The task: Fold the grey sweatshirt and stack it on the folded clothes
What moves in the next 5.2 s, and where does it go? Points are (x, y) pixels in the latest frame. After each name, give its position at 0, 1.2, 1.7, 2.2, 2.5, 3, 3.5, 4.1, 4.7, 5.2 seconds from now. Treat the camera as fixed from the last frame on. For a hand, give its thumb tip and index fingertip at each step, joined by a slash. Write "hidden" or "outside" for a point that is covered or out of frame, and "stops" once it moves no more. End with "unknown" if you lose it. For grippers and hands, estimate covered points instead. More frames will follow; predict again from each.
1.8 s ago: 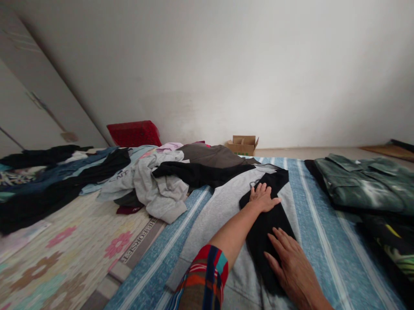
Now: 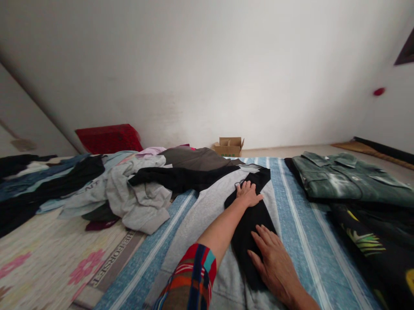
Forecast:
left hand: (264, 195)/(255, 185) (268, 183)/(258, 176) (267, 184)/(258, 178) (263, 189)/(254, 182) (260, 198)/(251, 188) (256, 205)/(246, 193) (258, 216)/(249, 201) (257, 215)/(245, 200) unknown

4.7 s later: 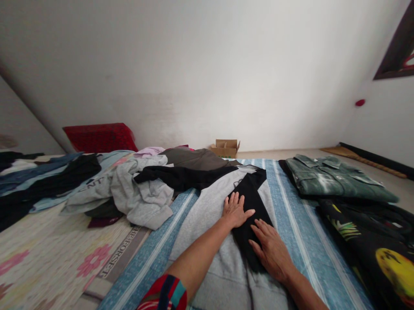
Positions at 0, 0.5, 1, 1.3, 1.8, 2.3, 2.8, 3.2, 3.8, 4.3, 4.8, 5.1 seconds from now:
grey sweatshirt with black sleeves: (230, 226) (229, 225) (230, 225) (230, 225) (230, 224) (229, 222) (229, 222) (229, 222) (229, 222) (229, 220) (229, 216) (231, 215)

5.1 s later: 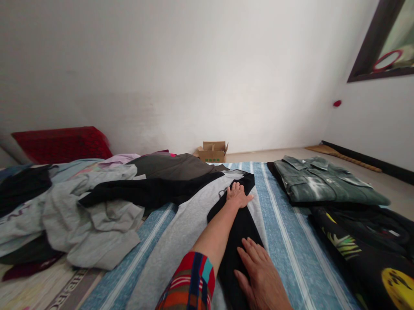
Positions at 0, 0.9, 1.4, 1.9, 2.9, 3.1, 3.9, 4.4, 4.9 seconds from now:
grey sweatshirt with black sleeves: (216, 236) (215, 240) (214, 249) (215, 253) (213, 251) (213, 248) (211, 243) (209, 245) (215, 247)
left hand: (254, 194)/(242, 185) (257, 200)/(248, 191) (254, 221)/(243, 205) (253, 228)/(243, 211) unknown
right hand: (239, 271)/(236, 249) (240, 271)/(237, 249) (241, 273)/(239, 251) (241, 274)/(238, 251) (242, 271)/(238, 251) (241, 271)/(238, 250) (244, 266)/(240, 249) (254, 304)/(247, 277) outside/(247, 281)

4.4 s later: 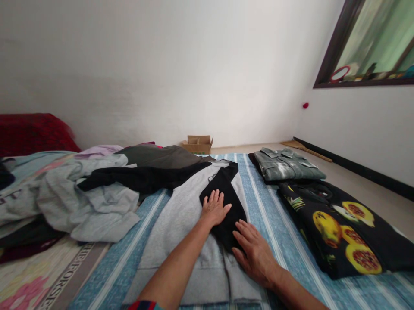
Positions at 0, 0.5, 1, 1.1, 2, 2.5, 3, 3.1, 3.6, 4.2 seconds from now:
right hand: (237, 247)/(232, 232) (236, 253)/(232, 234) (231, 261)/(229, 245) (231, 261)/(229, 245) (232, 256)/(231, 239) (232, 257)/(230, 242) (230, 256)/(230, 241) (227, 261)/(227, 243) (210, 301)/(216, 260) (219, 281)/(222, 270)

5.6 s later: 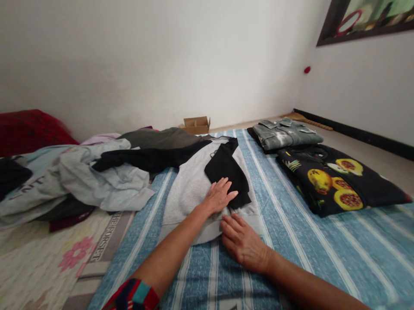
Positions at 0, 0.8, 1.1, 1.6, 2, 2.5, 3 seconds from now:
grey sweatshirt with black sleeves: (209, 182) (207, 184) (207, 184) (207, 185) (203, 185) (201, 187) (198, 183)
right hand: (224, 240)/(223, 240) (223, 250)/(222, 249) (222, 248)/(220, 247) (222, 248)/(217, 244) (212, 238)/(213, 240) (154, 178)/(147, 170) (113, 164)/(112, 163)

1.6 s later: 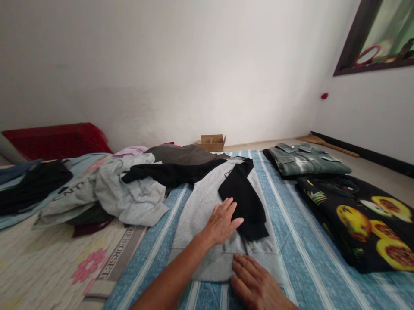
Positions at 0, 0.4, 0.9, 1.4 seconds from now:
grey sweatshirt with black sleeves: (223, 207) (220, 206) (217, 208) (214, 203)
left hand: (240, 219)/(236, 204) (190, 223)/(186, 211) (184, 228)/(181, 219) (183, 229)/(184, 228)
right hand: (237, 289)/(231, 282) (228, 274)/(228, 276) (175, 194)/(170, 185) (142, 176)/(141, 174)

